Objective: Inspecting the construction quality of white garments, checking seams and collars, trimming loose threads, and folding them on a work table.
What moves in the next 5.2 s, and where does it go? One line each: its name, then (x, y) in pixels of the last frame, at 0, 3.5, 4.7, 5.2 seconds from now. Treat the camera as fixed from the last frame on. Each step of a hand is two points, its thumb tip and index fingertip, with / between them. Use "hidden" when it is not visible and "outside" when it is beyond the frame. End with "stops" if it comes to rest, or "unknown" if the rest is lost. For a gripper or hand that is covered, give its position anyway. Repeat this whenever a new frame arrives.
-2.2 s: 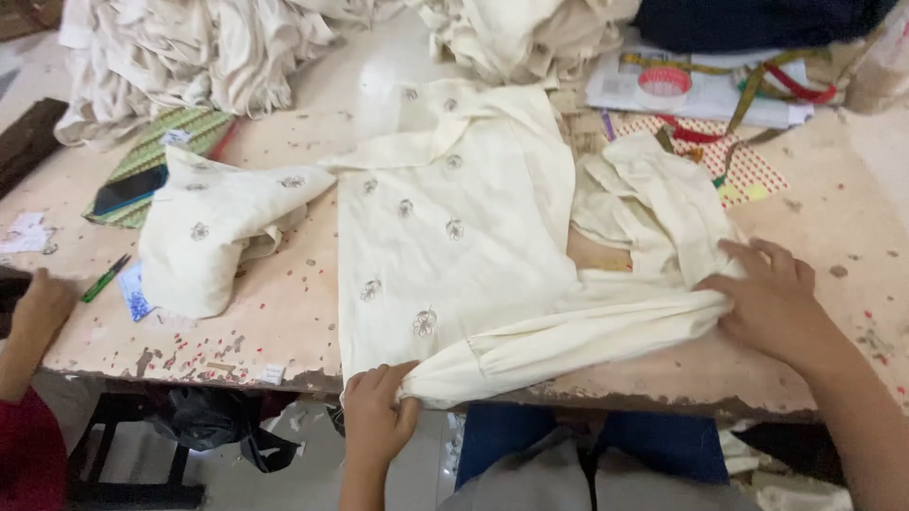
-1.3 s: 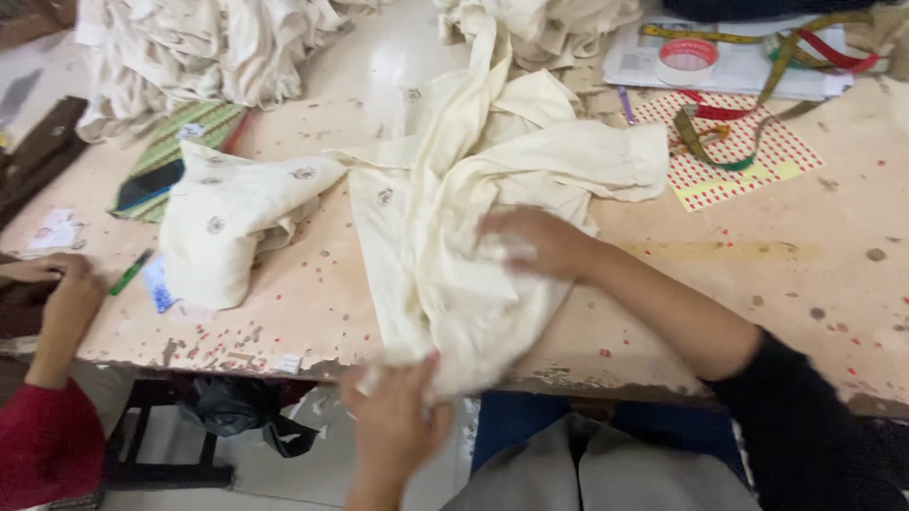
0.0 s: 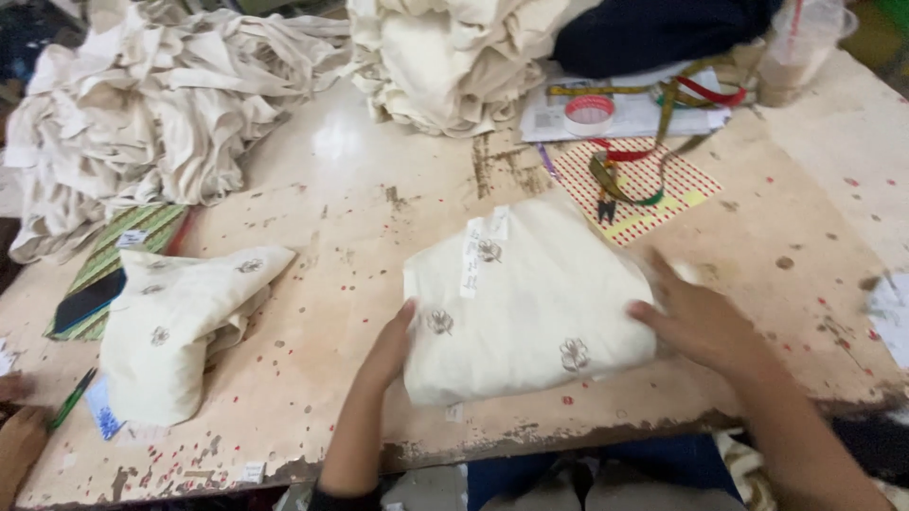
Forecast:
cream embroidered shirt with paper labels: (525, 301) (488, 26) hidden hidden
folded cream embroidered shirt: (178, 324) (178, 324) (204, 308) (435, 280)
left hand: (412, 298)/(433, 308) (459, 289)/(440, 260) (272, 311)/(270, 297) (464, 370)/(446, 327)
right hand: (625, 308)/(646, 247) (415, 37)/outside (458, 256)/(454, 238) (472, 230)/(494, 212)

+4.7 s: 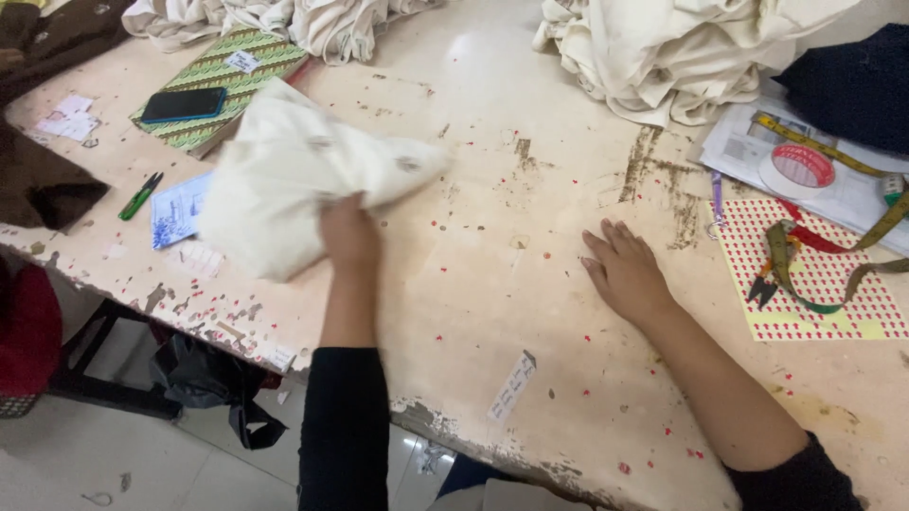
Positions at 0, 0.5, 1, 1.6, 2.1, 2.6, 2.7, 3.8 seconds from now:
folded cream embroidered shirt: (301, 173) (569, 286) (596, 336) (697, 395) (739, 90) outside outside outside
left hand: (363, 209)/(367, 194) (551, 389)/(554, 336) (553, 288)/(529, 266) (578, 285)/(564, 246) (562, 282)/(551, 239) stops
right hand: (586, 257)/(586, 234) (636, 248)/(658, 234) (584, 346)/(602, 287) (776, 381)/(785, 319) unknown

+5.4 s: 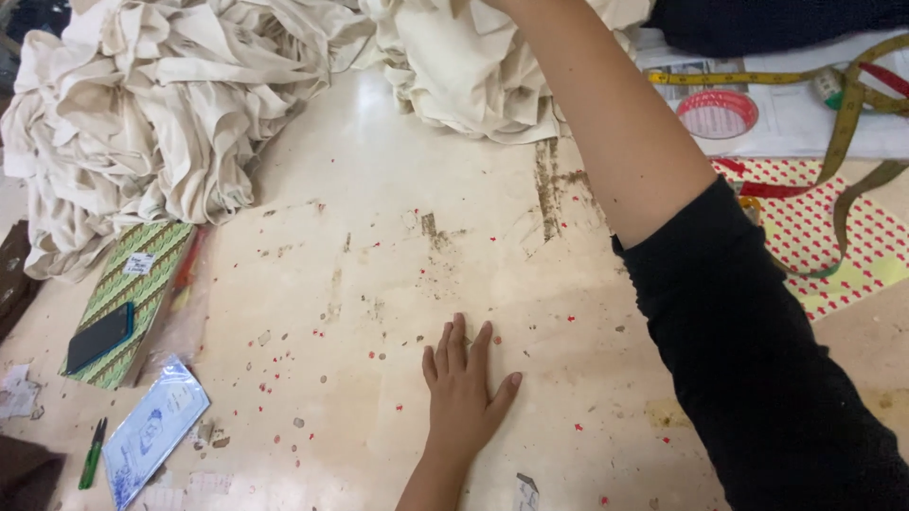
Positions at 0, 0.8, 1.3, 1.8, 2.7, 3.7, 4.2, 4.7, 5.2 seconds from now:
purple pen: (646, 191) (646, 191) (646, 191) (646, 191) (691, 238) (680, 259) (693, 266) (695, 263) (703, 271)
left hand: (517, 373)/(489, 327) (515, 375)/(487, 327) (512, 380)/(486, 329) (511, 384)/(485, 334) (498, 371)/(481, 341) (475, 366)/(466, 347) (281, 352)/(218, 289) (394, 372)/(364, 358) (388, 380)/(306, 382)

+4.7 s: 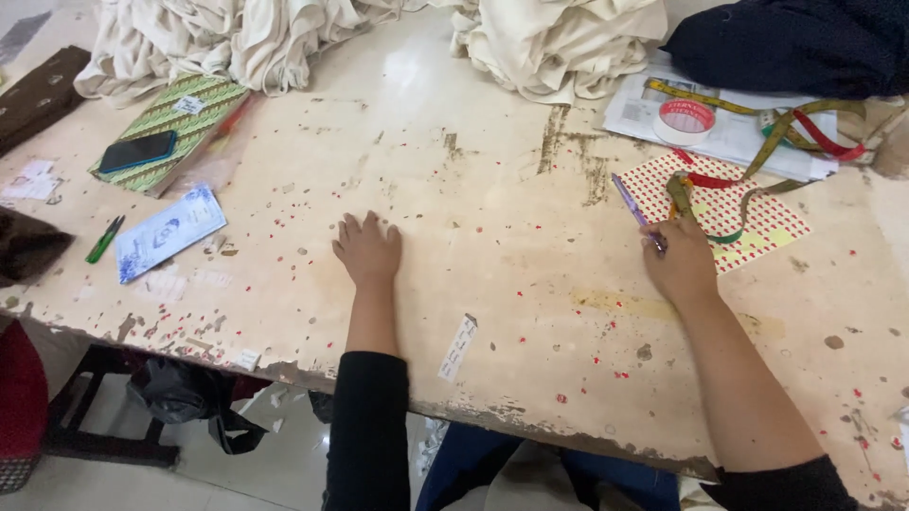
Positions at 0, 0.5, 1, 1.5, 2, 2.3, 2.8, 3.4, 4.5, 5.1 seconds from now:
left hand: (394, 229)/(372, 216) (389, 231)/(329, 207) (381, 221)/(358, 208) (369, 215)/(341, 189) (395, 225)/(383, 210) (395, 227)/(382, 212) (393, 227)/(381, 212) (393, 227)/(381, 213) (409, 214)/(393, 201) (392, 181)/(379, 162)
right hand: (647, 245)/(646, 231) (651, 244)/(655, 218) (656, 245)/(654, 229) (667, 243)/(664, 224) stops

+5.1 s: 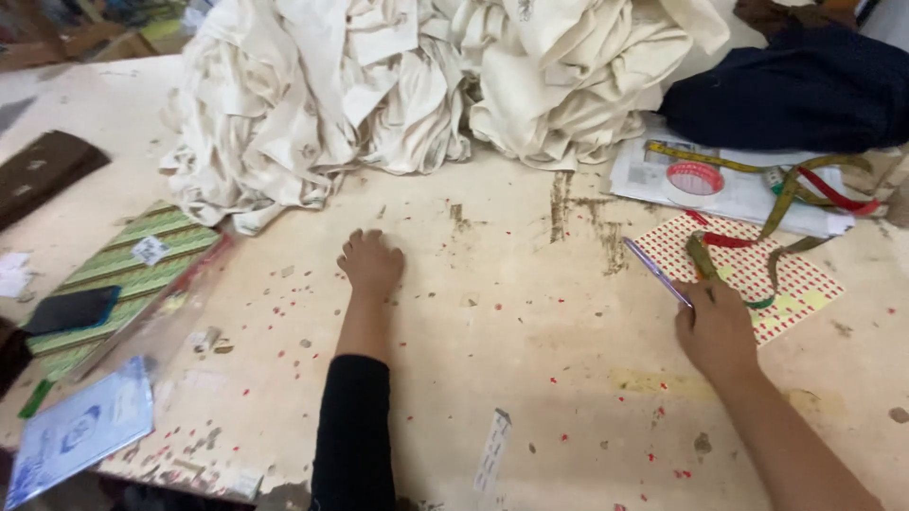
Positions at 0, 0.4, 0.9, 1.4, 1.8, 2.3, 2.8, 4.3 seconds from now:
folded cream embroidered shirt: (547, 17) (547, 17) (547, 17) hidden hidden hidden hidden outside
tied bundle of white garments: (386, 85) (386, 85) (387, 72) (404, 107) stops
stack of folded cream garments: (568, 82) (568, 82) (568, 82) (568, 82) (568, 82) (568, 82) (568, 82) outside
left hand: (394, 252)/(379, 233) (435, 175)/(409, 132) (410, 178)/(407, 191) (445, 240)/(428, 224) (469, 304)/(445, 282) (488, 309)/(483, 276) (496, 334)/(480, 280) outside
right hand: (688, 307)/(679, 284) (680, 310)/(676, 287) (679, 303)/(676, 285) (677, 300)/(680, 278) (683, 294)/(687, 279) (691, 294)/(700, 273) (696, 299)/(716, 280) (604, 47)/(620, 69)

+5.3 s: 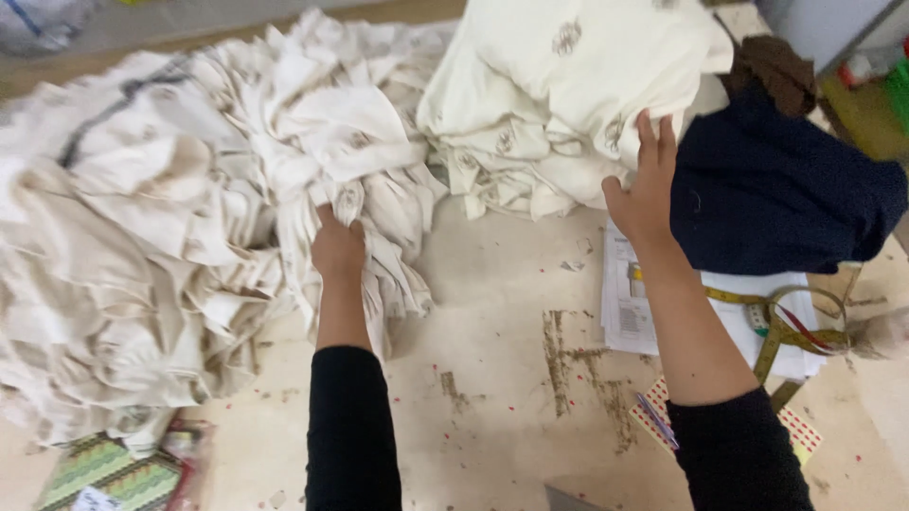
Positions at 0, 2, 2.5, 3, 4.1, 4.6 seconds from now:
folded cream embroidered shirt: (604, 57) (647, 86) (612, 87) hidden hidden hidden
tied bundle of white garments: (341, 177) hidden hidden (366, 371) outside (394, 482)
stack of folded cream garments: (554, 121) (586, 149) (576, 134) (558, 180) stops
right hand: (617, 181)/(645, 108) (519, 227)/(575, 197) (514, 197)/(545, 180) outside/(461, 438) outside outside

